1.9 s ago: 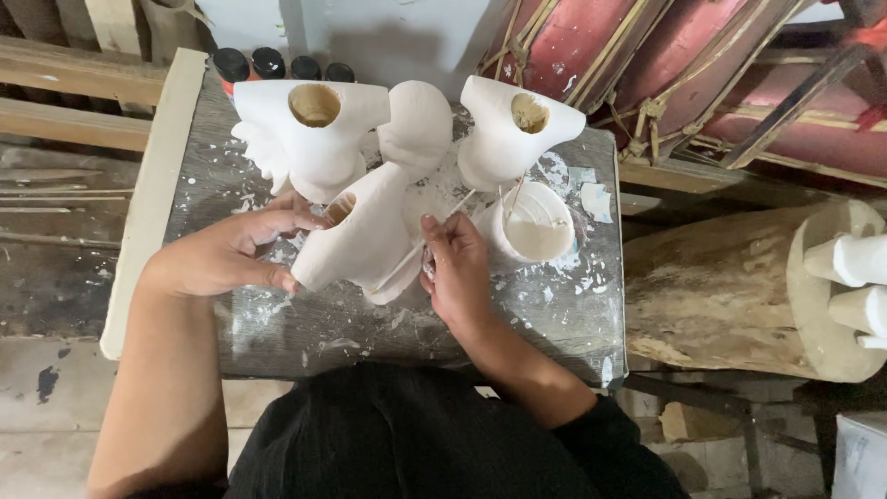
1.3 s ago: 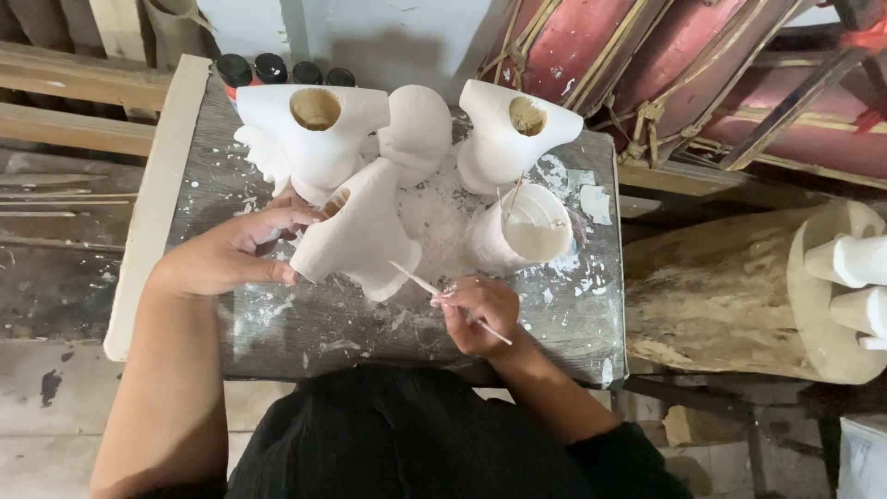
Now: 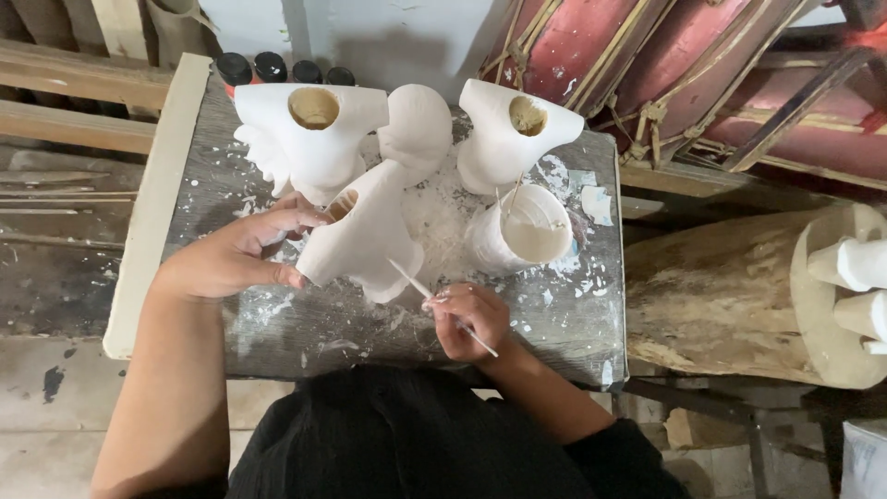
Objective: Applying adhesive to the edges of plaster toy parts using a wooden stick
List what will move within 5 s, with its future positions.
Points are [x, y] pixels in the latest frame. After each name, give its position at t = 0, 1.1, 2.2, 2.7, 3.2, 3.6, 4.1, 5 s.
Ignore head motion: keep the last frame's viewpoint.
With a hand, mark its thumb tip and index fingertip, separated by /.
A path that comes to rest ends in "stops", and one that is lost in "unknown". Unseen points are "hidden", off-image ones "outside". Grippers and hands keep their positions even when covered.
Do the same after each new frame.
white plaster toy torso: [364, 234] [386, 242] [419, 260] [419, 259] [415, 255] [412, 251] [406, 247] [406, 246]
thin wooden stick: [442, 306] [610, 225] [536, 221] hidden hidden hidden [573, 211] [553, 218]
left hand: [304, 283]/[335, 228] [349, 311]/[371, 247] [390, 335]/[411, 282] [388, 334]/[407, 280] [385, 333]/[406, 272] [382, 327]/[404, 265] [378, 311]/[397, 256] [379, 306]/[395, 252]
right hand: [440, 302]/[435, 306] [629, 218]/[610, 220] [539, 230]/[523, 237] [560, 223]/[536, 230] [533, 210]/[512, 210] [539, 217]/[518, 217] [574, 215]/[575, 208] [557, 228]/[553, 213]

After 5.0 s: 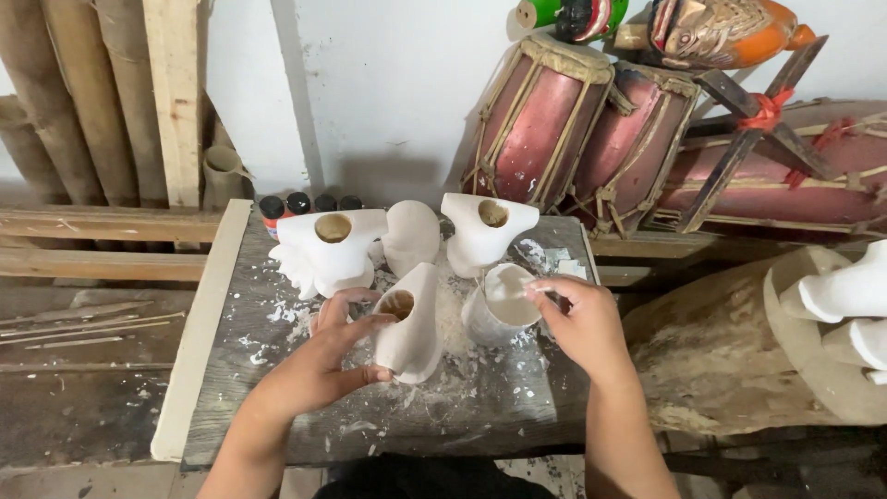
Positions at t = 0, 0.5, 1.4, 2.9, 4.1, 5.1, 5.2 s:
white plaster toy torso: [409, 324] [423, 317] [416, 311] [388, 322] [393, 322] stops
thin wooden stick: [527, 290] [537, 291] [557, 286] [463, 352] [452, 381] [463, 368] [454, 380]
left hand: [390, 378]/[400, 331] [428, 361]/[425, 318] [399, 347]/[399, 309] [351, 344]/[354, 306] [359, 351]/[362, 314] stops
right hand: [531, 297]/[526, 285] [531, 299]/[526, 292] [563, 277]/[571, 283] [462, 353]/[454, 355] [454, 385]/[446, 388] [462, 372]/[454, 373] [455, 384]/[447, 386]

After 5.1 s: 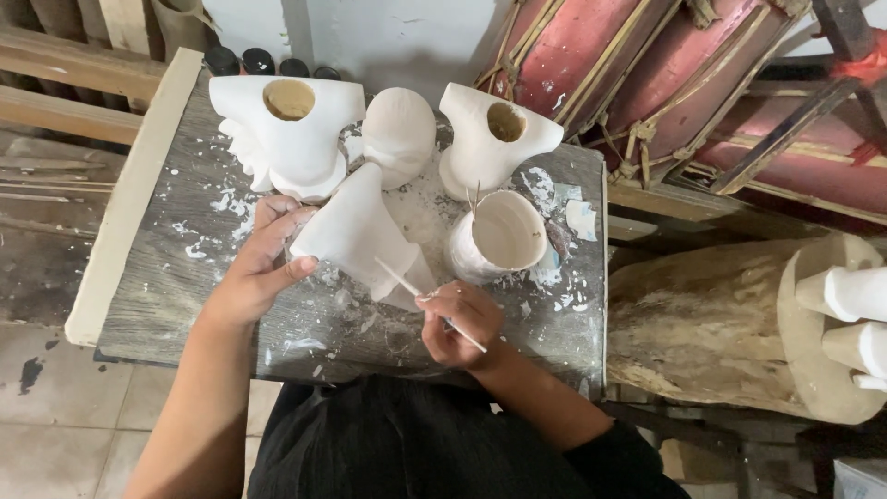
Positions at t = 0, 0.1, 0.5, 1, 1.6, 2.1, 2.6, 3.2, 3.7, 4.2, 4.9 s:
thin wooden stick: [431, 305] [419, 317] [424, 318] [444, 304] [433, 325] [449, 297] [442, 286] [426, 275] [422, 278] [429, 295] [453, 299]
left hand: [317, 260]/[324, 223] [316, 261]/[324, 225] [316, 260]/[323, 224] [317, 260]/[326, 223] [325, 260]/[337, 224] [317, 260]/[330, 205] [312, 246]/[315, 194] [299, 238]/[296, 186] [293, 238]/[299, 201] [299, 235]/[305, 195] [310, 244]/[323, 206]
right hand: [429, 310]/[421, 309] [419, 322]/[410, 322] [424, 322]/[415, 322] [440, 305]/[435, 304] [431, 327]/[424, 329] [451, 302]/[451, 306] [446, 291]/[438, 289] [438, 273]/[428, 272] [433, 265]/[430, 285] [437, 287]/[429, 302] [458, 300]/[446, 298]

